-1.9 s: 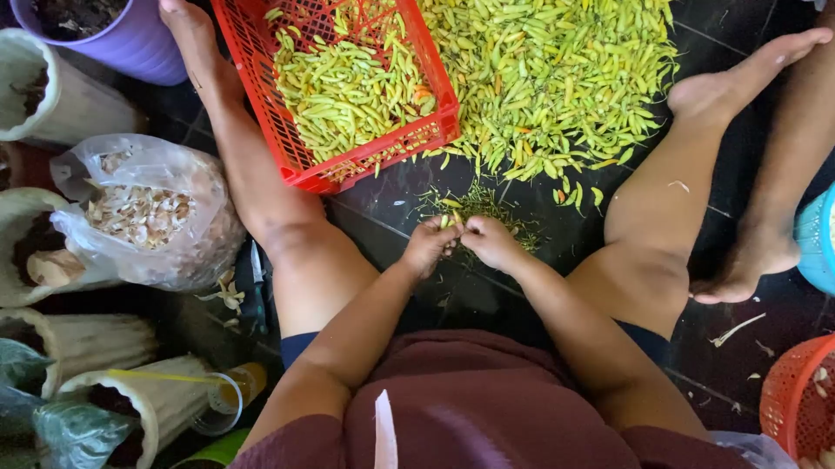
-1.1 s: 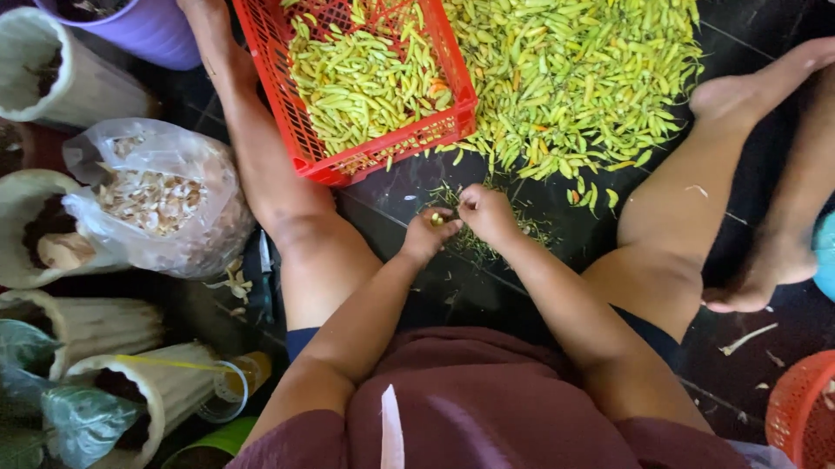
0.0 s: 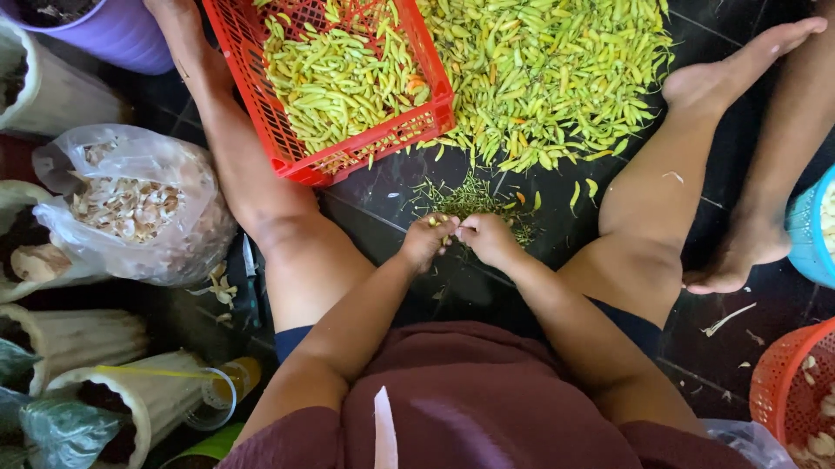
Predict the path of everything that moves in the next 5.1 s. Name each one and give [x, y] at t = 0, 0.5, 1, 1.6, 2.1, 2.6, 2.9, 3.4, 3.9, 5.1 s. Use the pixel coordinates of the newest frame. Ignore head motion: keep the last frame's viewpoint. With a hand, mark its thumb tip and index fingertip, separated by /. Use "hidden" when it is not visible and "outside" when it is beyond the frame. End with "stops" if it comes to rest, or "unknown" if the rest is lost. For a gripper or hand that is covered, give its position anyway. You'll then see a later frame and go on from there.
slender green chili: [575, 195] [575, 195] [575, 195] [575, 195] [575, 195] [575, 195] [575, 195] [470, 207] hidden hidden
left hand: [456, 224]/[453, 223] [458, 224]/[451, 221] [455, 221]/[451, 222] [451, 219]/[450, 216] [453, 216]/[450, 222] [455, 221]/[449, 216] [442, 200]/[452, 213] [461, 217]/[455, 221] [454, 219]/[452, 219] [443, 211]/[440, 210]
right hand: [462, 232]/[460, 235] [519, 201]/[529, 198] [461, 231]/[463, 231] [534, 200]/[552, 205] [463, 230]/[460, 232] [511, 211]/[514, 208] [480, 210]/[478, 200] [484, 221]/[479, 216] [543, 193]/[553, 195] [458, 232]/[455, 240]

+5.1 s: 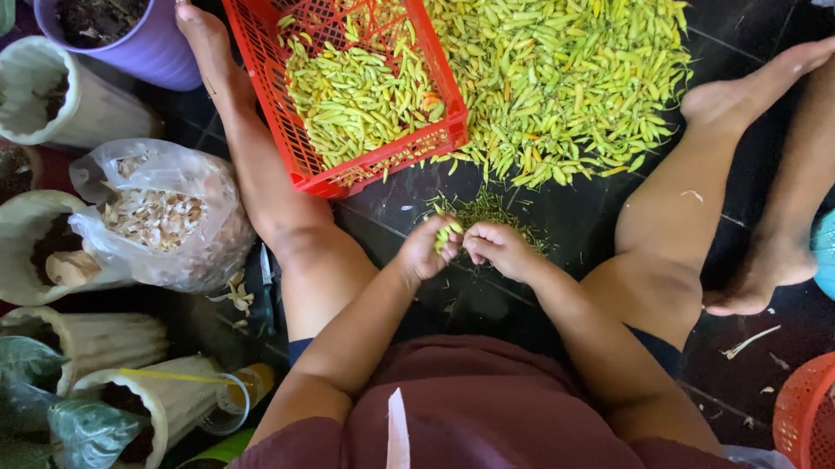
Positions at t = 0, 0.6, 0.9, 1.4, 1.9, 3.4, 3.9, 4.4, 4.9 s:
handful of green chilies: hidden hidden hidden [475, 230] [462, 247] hidden [454, 244] [453, 246] [464, 241]
left hand: [453, 219]/[451, 218] [408, 121]/[387, 97] [481, 245]/[477, 232] [482, 243]/[477, 234] [471, 259]/[473, 247] [436, 241]/[412, 242] [459, 253]/[456, 245] [459, 235]/[468, 232] [472, 230]/[470, 231]
right hand: [468, 240]/[465, 248] [543, 183]/[546, 178] [529, 209]/[536, 201] [481, 232]/[481, 225] [471, 244]/[472, 240] [473, 230]/[475, 225] [464, 237]/[462, 237] [544, 200]/[567, 199] [478, 240]/[477, 249]

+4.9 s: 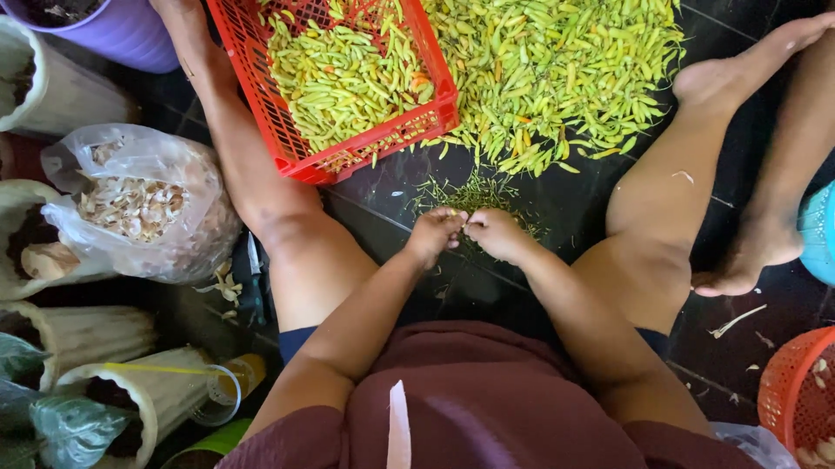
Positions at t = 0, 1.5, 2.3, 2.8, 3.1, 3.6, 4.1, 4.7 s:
left hand: [464, 217]/[462, 218] [456, 218]/[458, 211] [457, 213]/[459, 215] [471, 225]/[464, 223] [471, 229]/[463, 227] [472, 232]/[464, 228] [468, 237]/[463, 230] [463, 234]/[468, 223]
right hand: [471, 227]/[470, 236] [538, 162]/[544, 159] [493, 204]/[506, 198] [519, 191]/[520, 193] [540, 189]/[544, 181] [517, 204]/[520, 199] [470, 225]/[470, 227] [533, 191]/[548, 188]

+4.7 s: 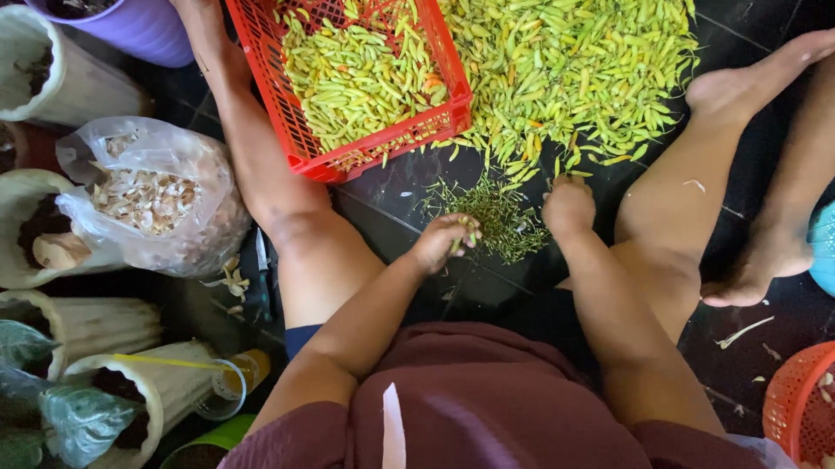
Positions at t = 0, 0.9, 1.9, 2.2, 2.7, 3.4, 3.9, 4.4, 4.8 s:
left hand: [472, 235]/[477, 225] [469, 218]/[477, 217] [392, 120]/[331, 91] [480, 233]/[473, 215] [477, 238]/[476, 230] [471, 237]/[465, 230] [461, 231]/[466, 222] [474, 238]/[471, 231] [466, 231]/[469, 218]
right hand: [543, 195]/[557, 191] [518, 183]/[521, 184] [500, 216]/[497, 211] [478, 211]/[480, 206] [493, 207]/[489, 206] [472, 223]/[471, 224] [504, 199]/[505, 195] [473, 214]/[474, 219] [513, 183]/[525, 181]

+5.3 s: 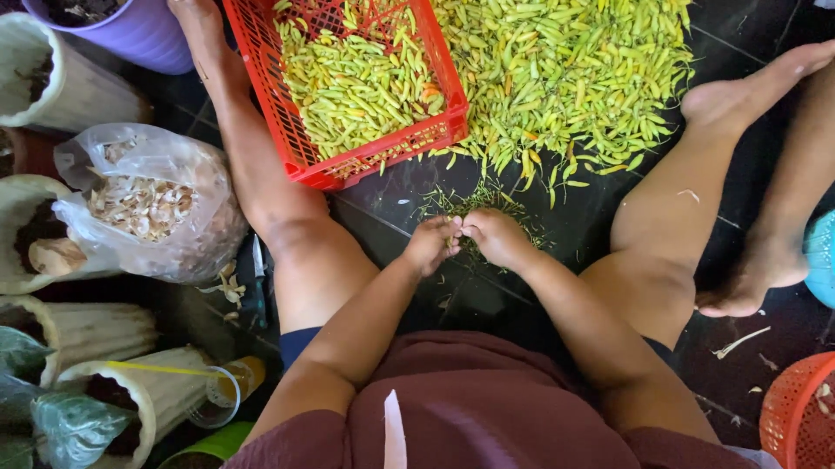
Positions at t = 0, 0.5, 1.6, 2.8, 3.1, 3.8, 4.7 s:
handful of green chilies: [455, 237] [449, 244] [454, 220] [462, 233] [460, 228] [456, 225] [449, 219]
left hand: [462, 218]/[461, 224] [464, 232]/[461, 224] [464, 227]/[462, 228] [479, 242]/[474, 234] [472, 235]/[468, 233] [475, 233]/[468, 227] [468, 217]/[463, 217]
right hand: [465, 229]/[465, 230] [522, 194]/[529, 194] [475, 226]/[483, 234] [478, 229]/[479, 232] [463, 223]/[480, 220] [507, 206]/[503, 205] [492, 216]/[492, 213]

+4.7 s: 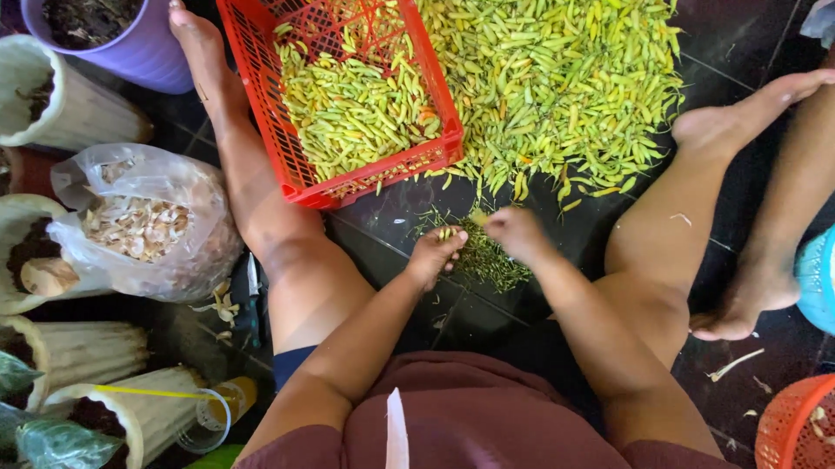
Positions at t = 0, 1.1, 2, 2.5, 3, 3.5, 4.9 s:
left hand: [465, 234]/[460, 233] [470, 252]/[462, 242] [428, 225]/[429, 226] [461, 242]/[452, 235] [463, 254]/[464, 245] [455, 236]/[452, 229] [412, 177]/[402, 154]
right hand: [489, 232]/[488, 229] [467, 240]/[464, 238] [451, 246]/[455, 245] [455, 225]/[456, 222] [462, 219]/[463, 225] [489, 222]/[490, 217] [516, 226]/[519, 221]

